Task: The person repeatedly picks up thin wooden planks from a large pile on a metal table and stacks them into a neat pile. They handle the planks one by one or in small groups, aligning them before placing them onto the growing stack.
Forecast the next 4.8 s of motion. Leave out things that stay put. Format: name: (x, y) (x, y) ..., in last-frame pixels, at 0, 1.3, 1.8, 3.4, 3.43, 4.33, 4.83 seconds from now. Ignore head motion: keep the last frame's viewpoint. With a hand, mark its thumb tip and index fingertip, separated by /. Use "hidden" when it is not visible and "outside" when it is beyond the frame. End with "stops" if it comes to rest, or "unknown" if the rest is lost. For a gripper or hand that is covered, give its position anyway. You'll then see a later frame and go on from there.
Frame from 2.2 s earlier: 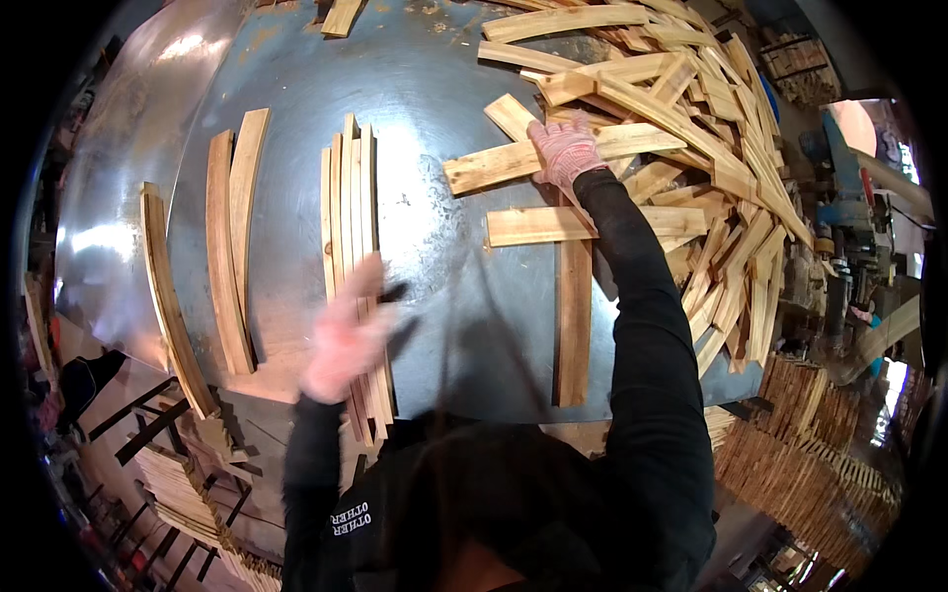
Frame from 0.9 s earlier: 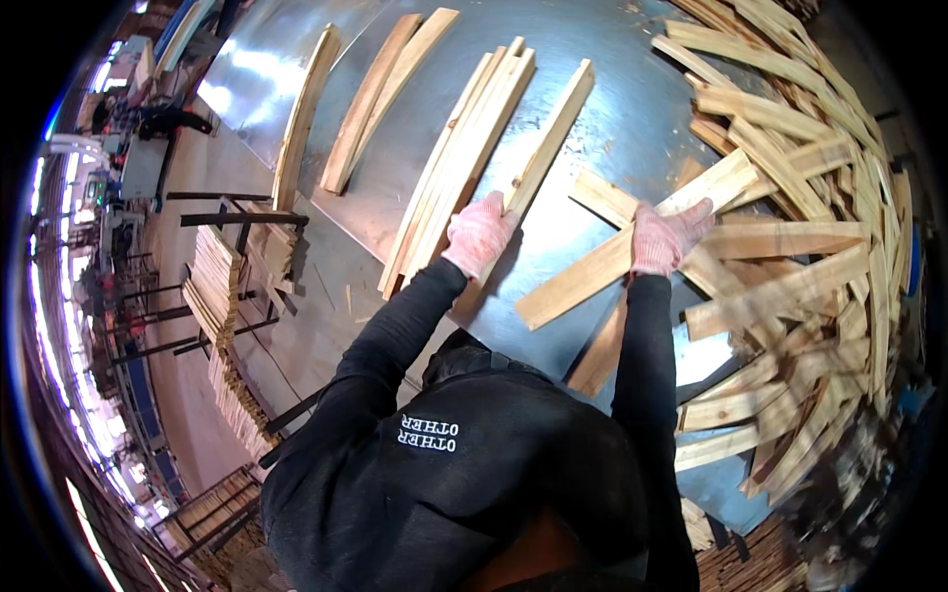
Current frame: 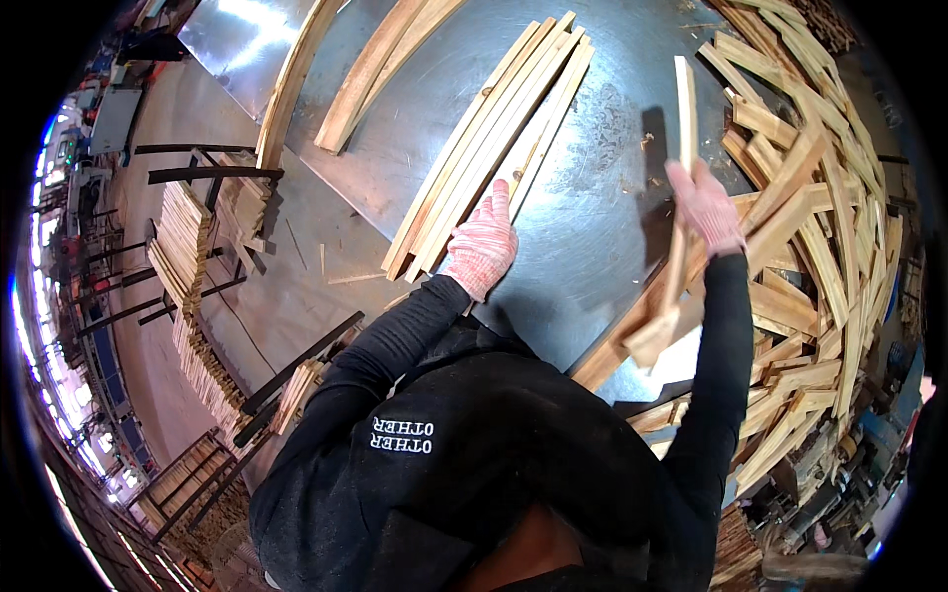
light tan wooden plank: (684, 207) (541, 152) (540, 134) hidden hidden hidden hidden
thin wooden plank: hidden (671, 247) (681, 264) hidden hidden hidden hidden
pale knotty wooden plank: hidden (765, 150) (765, 150) (749, 158) (743, 159) (658, 171) (561, 135)
wide stack of pale planks: (477, 145) (510, 145) (514, 127) stops
narrow stack of planks: (293, 77) (312, 43) (308, 56) stops
left hand: (508, 228)/(490, 183) (301, 114)/(283, 106) (578, 254)/(575, 188) (357, 94)/(341, 86) (380, 95)/(365, 82) (623, 254)/(619, 248) (517, 255)/(494, 207)
right hand: (670, 166)/(694, 163) (518, 162)/(562, 166) (672, 249)/(700, 252) (720, 175)/(722, 170) (713, 181)/(714, 176) (652, 241)/(674, 226) (738, 237)/(774, 220)

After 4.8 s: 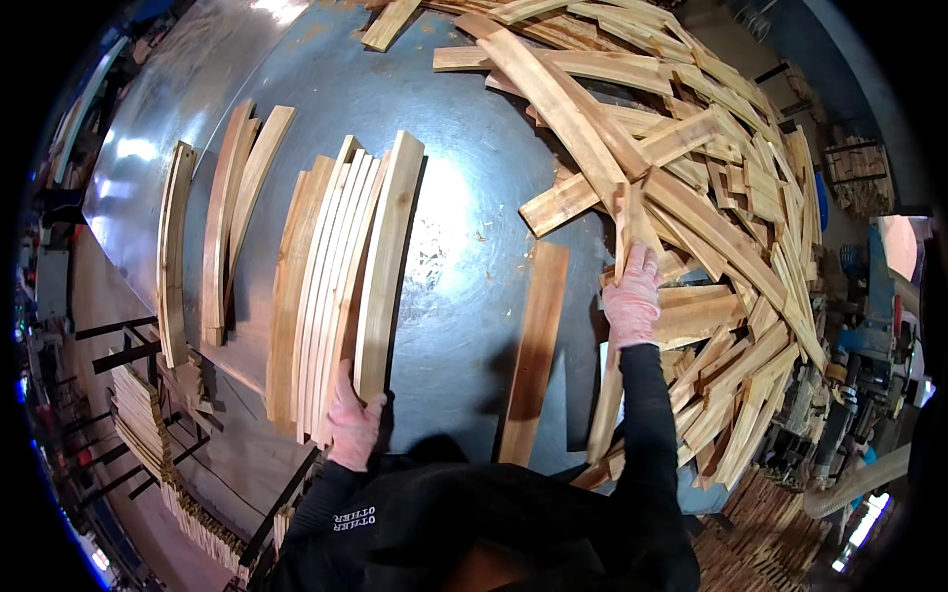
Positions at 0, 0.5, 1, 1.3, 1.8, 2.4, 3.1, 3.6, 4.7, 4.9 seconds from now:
pale knotty wooden plank: (385, 266) (393, 269) (369, 294) (369, 294) (369, 294) (369, 294) hidden hidden hidden hidden
orange-brown wooden plank: (625, 303) (491, 325) (491, 325) (491, 325) (491, 325) (491, 325) (491, 325) hidden hidden hidden
brown wooden plank: (570, 89) (486, 85) (476, 158) (274, 180) (242, 212) (257, 221) (241, 224) (253, 220) (260, 216) (260, 210)
reddish wooden plank: (221, 215) (221, 215) (221, 215) (221, 215) (247, 225) (256, 238) (250, 236) (257, 218) (249, 214) (249, 208)
tan wooden plank: (255, 185) (255, 185) (255, 185) (255, 185) (255, 185) (255, 185) (255, 185) (268, 222) (225, 213) (208, 214)
long pale wooden plank: (566, 118) (566, 118) (566, 118) (477, 177) (533, 184) (479, 215) (412, 207) stops
left hand: (386, 394)/(350, 360) (366, 402)/(324, 370) (456, 250)/(449, 230) (277, 258)/(268, 252) (249, 291)/(232, 268) (278, 295)/(274, 277) (258, 311)/(246, 298) (243, 317)/(243, 290) (241, 307)/(210, 270) (237, 311)/(214, 278)
right hand: (603, 278)/(637, 241) (469, 130)/(517, 91) (478, 222)/(488, 192) (489, 239)/(515, 184) (520, 267)/(555, 221) (482, 293)/(522, 255) (219, 268)/(260, 225) (254, 275)/(300, 252) (236, 275)/(263, 273) (238, 259)/(265, 271)

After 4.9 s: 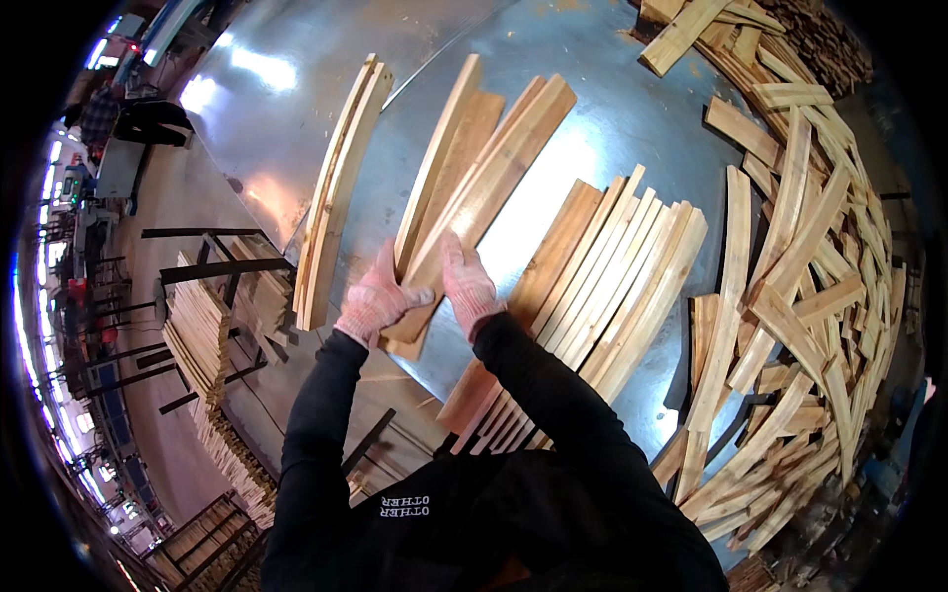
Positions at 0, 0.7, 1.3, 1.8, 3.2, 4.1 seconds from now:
brown wooden plank: (486, 185) (461, 183) (456, 119) outside hidden hidden
reddish wooden plank: (474, 178) (448, 191) (446, 117) outside hidden hidden
tan wooden plank: (432, 170) (425, 160) (446, 92) outside hidden hidden
wide stack of pale planks: (585, 311) (585, 311) (585, 311) (585, 311) (568, 325) (577, 309)
smooth tan wooden plank: hidden (817, 331) (817, 331) (693, 161) (632, 346) (640, 327)
left hand: (432, 296)/(394, 242) (462, 290)/(407, 241) (442, 213)/(402, 173) (453, 23)/(434, 1) (534, 347)/(495, 315) (678, 222)/(662, 195)
right hand: (448, 235)/(459, 250) (447, 223)/(476, 224) (626, 214)/(646, 184) (723, 239)/(737, 219) (574, 365)/(602, 342) (612, 342)/(634, 324)

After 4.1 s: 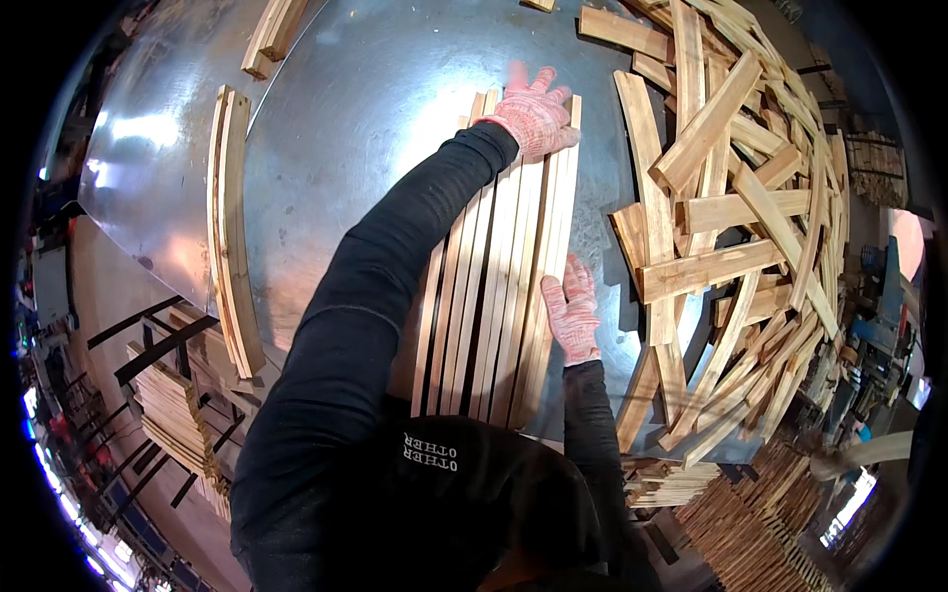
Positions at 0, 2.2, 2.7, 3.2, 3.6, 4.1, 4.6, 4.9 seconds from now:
wide stack of pale planks: (496, 259) (457, 276) (467, 268) (384, 197) (341, 260) (327, 255) stops
yellowish wooden plank: (708, 121) (708, 121) (708, 121) (708, 121) (708, 121) (490, 168) (443, 183) (441, 200)
honey-colored wooden plank: hidden hidden (726, 171) (726, 171) (726, 171) (726, 171) (726, 171) (523, 20)
golden wooden plank: hidden hidden hidden hidden (773, 250) (773, 250) (555, 121) (476, 28)
left hand: (572, 140)/(550, 118) (257, 308)/(214, 281) (450, 234)/(421, 187) (304, 172)/(328, 143) (303, 255)/(284, 240) (437, 251)/(453, 231) (460, 243)/(459, 237) (456, 259)/(446, 245)
right hand: (542, 281)/(561, 255) (407, 197)/(401, 217) (495, 212)/(519, 165) (420, 190)/(454, 100) (355, 326)/(383, 272) (472, 164)/(480, 141) (593, 181)/(605, 145) (558, 102)/(592, 60)

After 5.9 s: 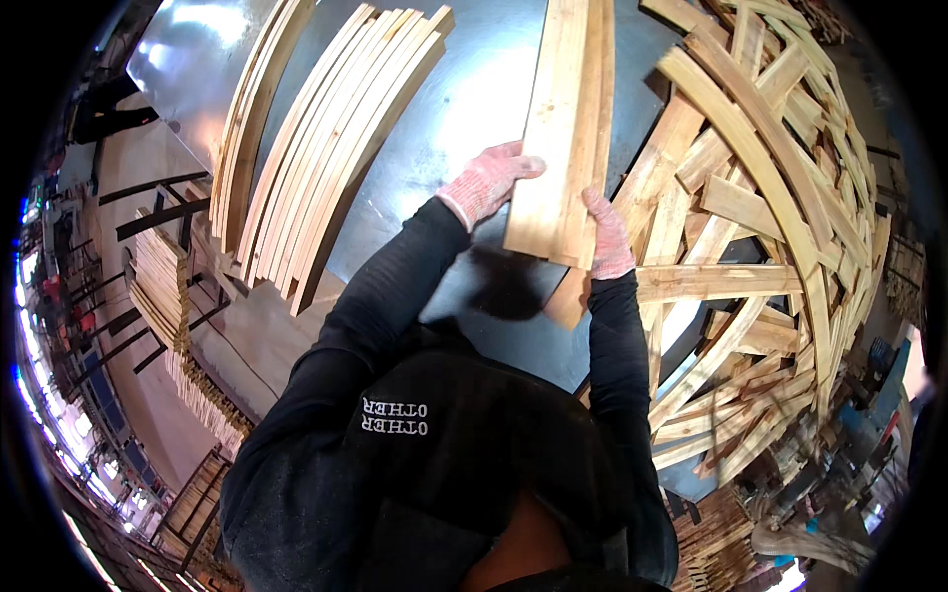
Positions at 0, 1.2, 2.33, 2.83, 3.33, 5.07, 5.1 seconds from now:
narrow stack of planks: (250, 115) (250, 115) (250, 115) (250, 115) (250, 115) (268, 91) (269, 87)
yellowish wooden plank: (551, 121) (550, 108) outside outside outside stops
honey-colored wooden plank: (597, 133) (625, 92) (659, 132) (681, 156) (614, 134) (524, 84) (527, 77)
golden wooden plank: (582, 130) (628, 89) (639, 123) (663, 164) (588, 101) (259, 86) (260, 83)
left hand: (540, 166)/(543, 151) (598, 176)/(546, 116) outside outside (575, 41)/(615, 63) (264, 129)/(227, 97) (262, 128)/(226, 96)
right hand: (586, 193)/(570, 184) (654, 195)/(621, 191) (648, 264)/(648, 261) (643, 295)/(649, 284) (585, 306)/(590, 295) (520, 166)/(551, 139) (522, 163)/(553, 141)

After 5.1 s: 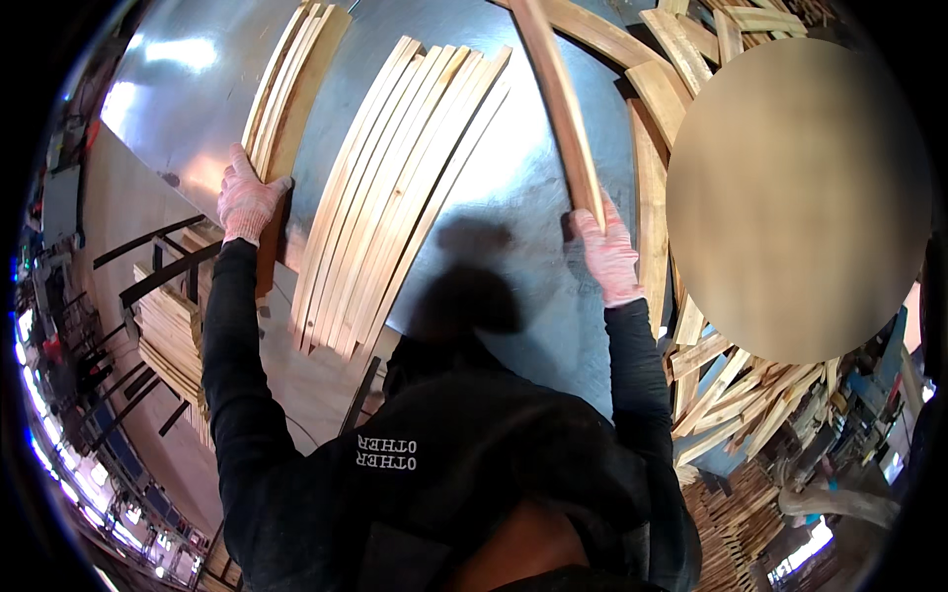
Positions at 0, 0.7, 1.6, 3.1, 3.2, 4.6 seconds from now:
narrow stack of planks: (283, 133) (273, 123) (268, 109) (256, 131) (250, 130) (212, 116)
honey-colored wooden plank: (563, 111) (324, 130) (344, 97) hidden hidden hidden
golden wooden plank: (296, 141) (283, 140) (294, 91) hidden hidden hidden
light brown wooden plank: hidden hidden outside (310, 154) (312, 153) hidden
left hand: (283, 181)/(233, 147) (265, 163)/(233, 139) (288, 207)/(265, 155) (261, 196)/(256, 173) (245, 182)/(231, 160) (433, 285)/(431, 273)
right hand: (583, 212)/(604, 185) (254, 300)/(293, 229) (576, 73)/(612, 41) (300, 161)/(310, 145) (312, 184)/(308, 160) (695, 141)/(732, 114)

